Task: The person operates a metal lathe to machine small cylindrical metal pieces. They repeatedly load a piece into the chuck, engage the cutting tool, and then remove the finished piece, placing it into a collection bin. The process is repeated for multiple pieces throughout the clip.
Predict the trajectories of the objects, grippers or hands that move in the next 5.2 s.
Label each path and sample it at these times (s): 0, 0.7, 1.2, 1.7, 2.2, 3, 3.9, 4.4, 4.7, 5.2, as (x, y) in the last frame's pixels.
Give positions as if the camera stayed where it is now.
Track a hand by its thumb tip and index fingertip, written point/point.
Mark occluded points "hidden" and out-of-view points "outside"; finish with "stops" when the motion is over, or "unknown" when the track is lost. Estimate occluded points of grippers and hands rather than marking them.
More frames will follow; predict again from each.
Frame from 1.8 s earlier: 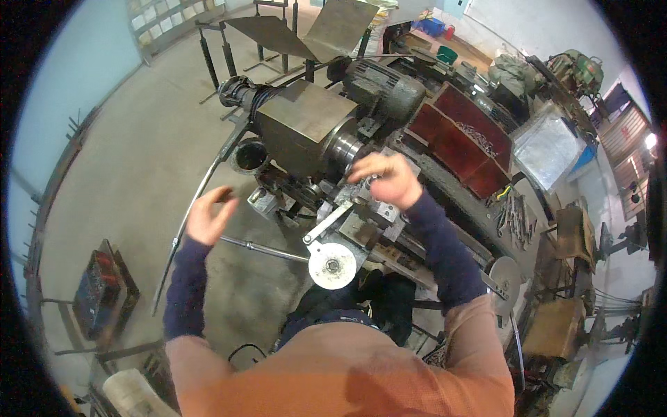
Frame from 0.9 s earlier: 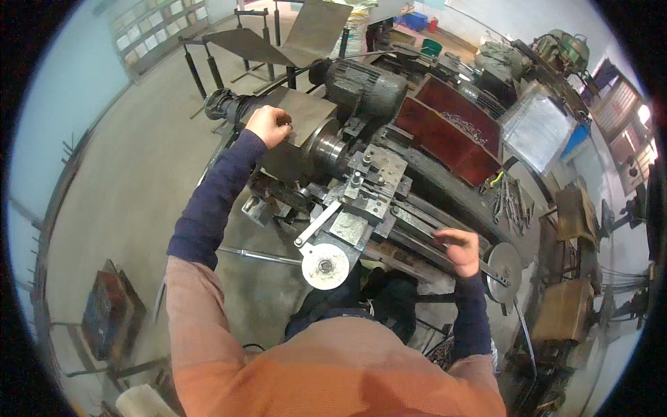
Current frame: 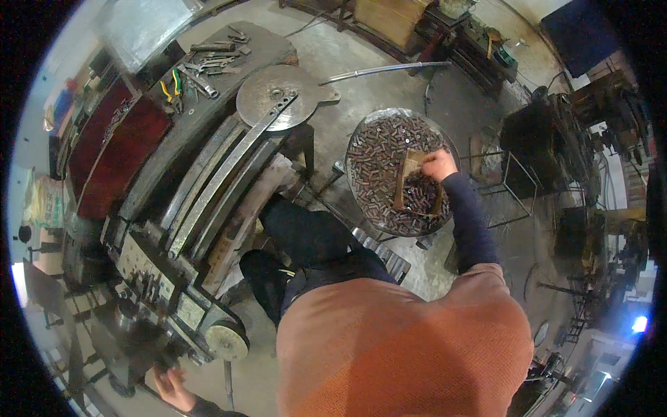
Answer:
small cylindrical metal piece: hidden hidden (204, 296) (193, 314) (195, 308) (191, 321) (134, 294) (135, 296) (130, 290) (129, 295)
left hand: (165, 370)/(151, 363) (181, 366)/(171, 355) (202, 304)/(218, 298) (187, 310)/(212, 303) (197, 309)/(210, 308) (196, 328)/(192, 313) outside outside outside (204, 350)/(201, 353)
right hand: (426, 166)/(424, 162) (416, 173)/(415, 169) (247, 313)/(218, 292) (220, 325)/(198, 318) (225, 314)/(203, 313) (218, 326)/(208, 312) (133, 290)/(132, 286) (134, 293)/(134, 289) (132, 291)/(130, 284) (143, 198)/(130, 202)

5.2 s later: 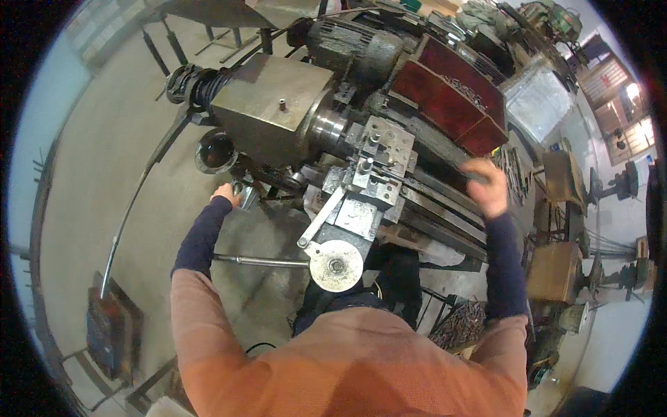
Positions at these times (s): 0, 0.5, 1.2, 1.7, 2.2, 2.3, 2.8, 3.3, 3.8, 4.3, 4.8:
cross-slide lever with pale disc: (281, 263) (281, 263) (276, 263) (274, 261) (280, 256) (283, 248) (283, 238) stops
carriage lever with grey disc: hidden (522, 286) (507, 292) (506, 292) (515, 287) (514, 289) (501, 298) (519, 282) (522, 304) stops
steel lathe carriage with tool post: (379, 167) (371, 169) (371, 166) (374, 165) (381, 167) (383, 166) (386, 167) (394, 174) stops
left hand: (237, 195)/(230, 190) (201, 211)/(199, 204) (180, 243)/(180, 242) (180, 238)/(179, 236) (201, 225)/(204, 226) (212, 203)/(215, 204) (227, 180)/(227, 181) (233, 178)/(231, 180) (233, 196)/(223, 190) (244, 193)/(234, 193) (236, 199)/(230, 194)
right hand: (473, 185)/(466, 167) (520, 301)/(528, 290) (495, 320)/(498, 321) (493, 317)/(497, 322) (512, 306)/(517, 308) (511, 306)/(516, 307) (491, 319)/(495, 323) (522, 291)/(526, 292) (474, 306)/(484, 300) (496, 278)/(501, 270) (433, 204)/(433, 184)

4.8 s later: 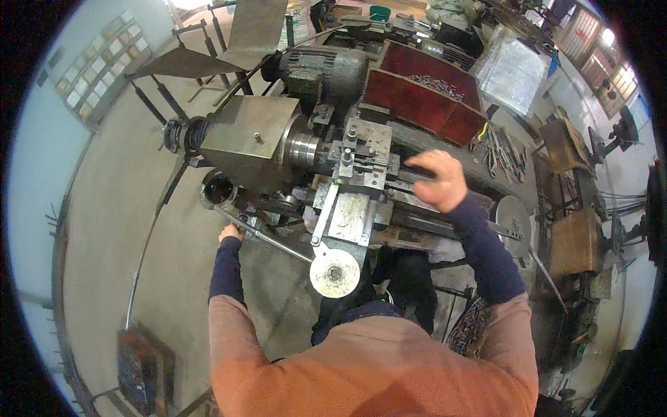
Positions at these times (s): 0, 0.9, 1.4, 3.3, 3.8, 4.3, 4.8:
small cylindrical metal piece: hidden hidden (335, 198) (324, 152) hidden hidden hidden
long steel collet lever: (152, 226) (179, 245) (172, 262) (144, 224) (151, 230) stops
carriage lever with grey disc: (540, 266) (540, 266) (540, 266) (540, 266) (540, 266) (549, 269) (525, 280)
left hand: (241, 231)/(235, 227) (173, 277)/(176, 287) (324, 199)/(340, 210) (144, 240)/(140, 233) (230, 229)/(225, 229) (214, 218)/(215, 221) (228, 210)/(223, 211)
right hand: (418, 183)/(413, 164) (325, 159)/(326, 149) (366, 228)/(347, 208) (343, 166)/(333, 152) (506, 229)/(504, 214) (541, 286)/(550, 283) (523, 305)/(528, 309)

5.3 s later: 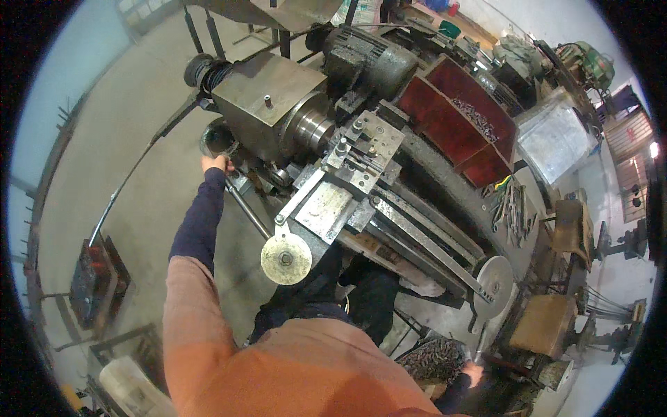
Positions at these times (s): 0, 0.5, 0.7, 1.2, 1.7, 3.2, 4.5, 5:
cross-slide lever with pale disc: (254, 219) (250, 219) (252, 216) (236, 249) (235, 244) (239, 243) (237, 244) (244, 232)
carriage lever with grey disc: (482, 338) (496, 328) (495, 335) (482, 341) (481, 342) (483, 338) (481, 339) (497, 335)
steel lathe carriage with tool post: (362, 154) (364, 155) (365, 158) (354, 173) (359, 170) (359, 165) (358, 162) (361, 160)
left hand: (221, 158)/(219, 160) (217, 161)/(214, 155) (211, 157)/(209, 151) (165, 219)/(163, 219) (165, 212)/(163, 210) (167, 207)/(166, 202) (165, 208)/(164, 205) (191, 182)/(190, 183)
right hand: (471, 360)/(476, 365) (498, 345)/(500, 349) (492, 353)/(495, 358) (469, 367)/(473, 373) (466, 369)/(470, 377) (469, 369)/(474, 374) (465, 369)/(469, 375) (492, 356)/(498, 358)

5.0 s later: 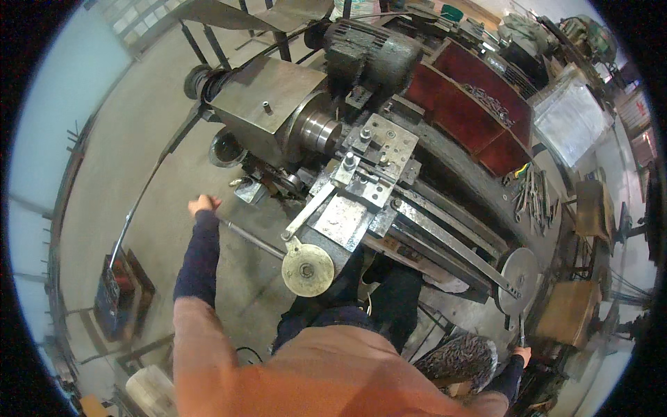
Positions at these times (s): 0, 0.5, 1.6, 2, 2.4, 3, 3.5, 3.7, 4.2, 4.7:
small cylindrical metal piece: hidden hidden hidden hidden hidden hidden hidden (242, 243) (210, 297) (226, 315)
long steel collet lever: (148, 182) (148, 182) (148, 182) (148, 182) (148, 182) (164, 193) (169, 215) stops
cross-slide lever with pale disc: (263, 245) (268, 231) stops
carriage lever with grey disc: (522, 327) (502, 336) (526, 327) stops
left hand: (205, 196)/(205, 197) (228, 167)/(226, 166) (230, 180)/(224, 176) (256, 184)/(247, 187) (243, 193)/(237, 182) (151, 209)/(152, 216) (196, 228)/(192, 227) (235, 240)/(237, 242) (214, 296)/(232, 297) (224, 310)/(242, 306)
right hand: (517, 348)/(523, 349) (494, 361)/(493, 366) (487, 343)/(502, 342) (478, 334)/(483, 330) (501, 264)/(507, 244) (340, 153)/(341, 147) (314, 206)/(303, 193) (271, 259)/(249, 246) (235, 315)/(217, 315) (259, 330)/(229, 336)

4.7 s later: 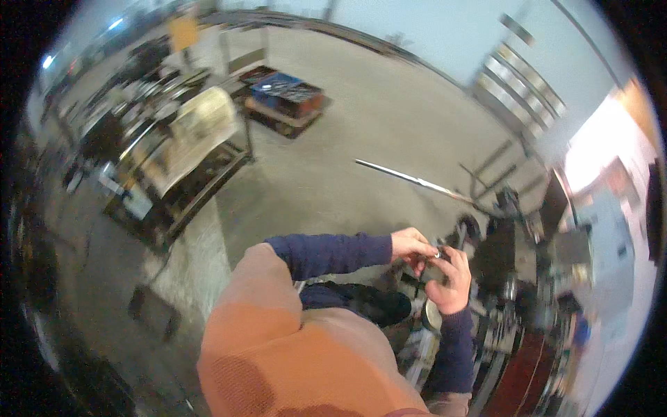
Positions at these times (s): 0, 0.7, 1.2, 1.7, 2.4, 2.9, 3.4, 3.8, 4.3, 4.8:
small cylindrical metal piece: (438, 253) (481, 351) (480, 341) (483, 338) (487, 339) (487, 339) (487, 340) (486, 338) (480, 321) (498, 300)
left hand: (435, 251)/(431, 262) (482, 343)/(472, 351) (483, 333)/(471, 342) (485, 331)/(475, 339) (489, 331)/(478, 339) (489, 332)/(479, 341) (488, 333)/(479, 341) (488, 331)/(477, 340) (483, 319)/(474, 320) (455, 185)/(462, 184)
right hand: (434, 279)/(435, 258) (460, 368)/(479, 354) (462, 356)/(480, 343) (464, 353)/(481, 339) (468, 354)/(484, 339) (470, 351)/(487, 339) (469, 352)/(487, 339) (468, 349)/(486, 337) (471, 333)/(479, 323) (493, 309)/(496, 306)

